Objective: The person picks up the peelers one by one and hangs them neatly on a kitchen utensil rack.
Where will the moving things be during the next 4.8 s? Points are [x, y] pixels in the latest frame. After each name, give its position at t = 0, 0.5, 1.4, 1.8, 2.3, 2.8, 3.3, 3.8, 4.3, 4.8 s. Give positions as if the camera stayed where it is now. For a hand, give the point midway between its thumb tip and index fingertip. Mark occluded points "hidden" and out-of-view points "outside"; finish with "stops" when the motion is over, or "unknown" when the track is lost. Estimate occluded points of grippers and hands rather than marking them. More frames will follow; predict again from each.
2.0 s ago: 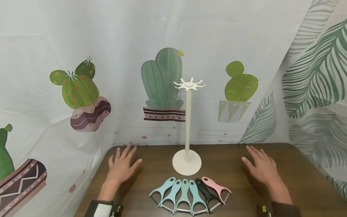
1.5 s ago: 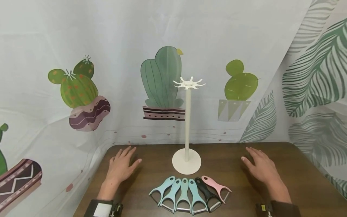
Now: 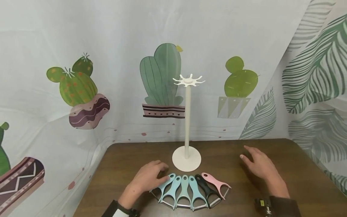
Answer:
light blue peeler: [164, 184] [165, 183] [164, 181] [164, 181] [164, 179] [167, 173] [172, 164] [177, 157] [179, 150] [181, 145]
left hand: [166, 172] [168, 177] [167, 179] [166, 177] [166, 176] [170, 170] [174, 161] [178, 155] [180, 148] [181, 143]
right hand: [240, 150] [240, 151] [240, 151] [238, 151] [233, 151] [227, 150] [216, 149] [205, 147] [196, 144] [187, 140]

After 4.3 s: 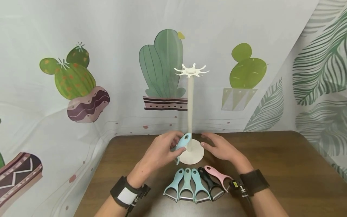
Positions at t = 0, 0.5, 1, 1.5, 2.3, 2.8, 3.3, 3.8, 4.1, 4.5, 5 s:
light blue peeler: [181, 145] [183, 140] [185, 135] [186, 128] [186, 112] [186, 99] [187, 90] stops
left hand: [182, 143] [183, 138] [185, 133] [184, 126] [183, 109] [182, 97] [184, 87] [186, 85] [186, 86] [186, 87] [183, 90]
right hand: [199, 138] [190, 134] [183, 131] [180, 128] [182, 134] stops

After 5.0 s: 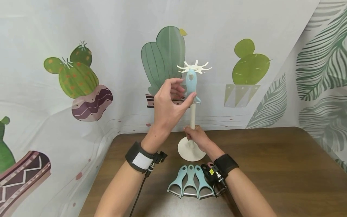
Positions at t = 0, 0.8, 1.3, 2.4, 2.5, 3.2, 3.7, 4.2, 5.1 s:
light blue peeler: [178, 180] [178, 180] [178, 180] [178, 180] [178, 180] [178, 180] [184, 175] stops
left hand: [186, 88] [178, 106] [177, 120] [183, 154] [183, 156] [183, 171] stops

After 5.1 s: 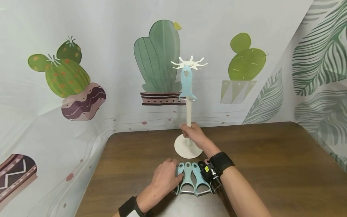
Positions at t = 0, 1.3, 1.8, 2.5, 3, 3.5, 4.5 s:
light blue peeler: [179, 174] [174, 159] [172, 152] [169, 141] [168, 130] [166, 120] [167, 101]
left hand: [178, 170] [174, 154] [172, 147] [169, 136] [167, 126] [165, 115] [165, 96]

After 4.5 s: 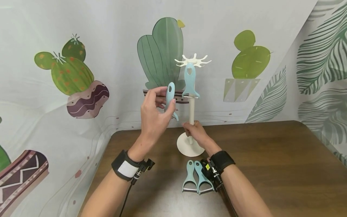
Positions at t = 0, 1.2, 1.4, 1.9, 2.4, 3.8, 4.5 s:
light blue peeler: [170, 99] [172, 80] [173, 79] [176, 78] [178, 79] stops
left hand: [168, 94] [170, 75] [172, 74] [174, 73] [177, 75] [174, 84] [171, 95]

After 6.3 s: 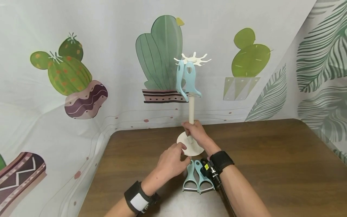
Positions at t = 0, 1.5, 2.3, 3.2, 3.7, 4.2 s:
pale teal peeler: [190, 175] [190, 172] [187, 172] [185, 169] [183, 165] [180, 160]
left hand: [185, 153] [189, 165] [186, 166] [186, 164] [184, 160] [181, 154]

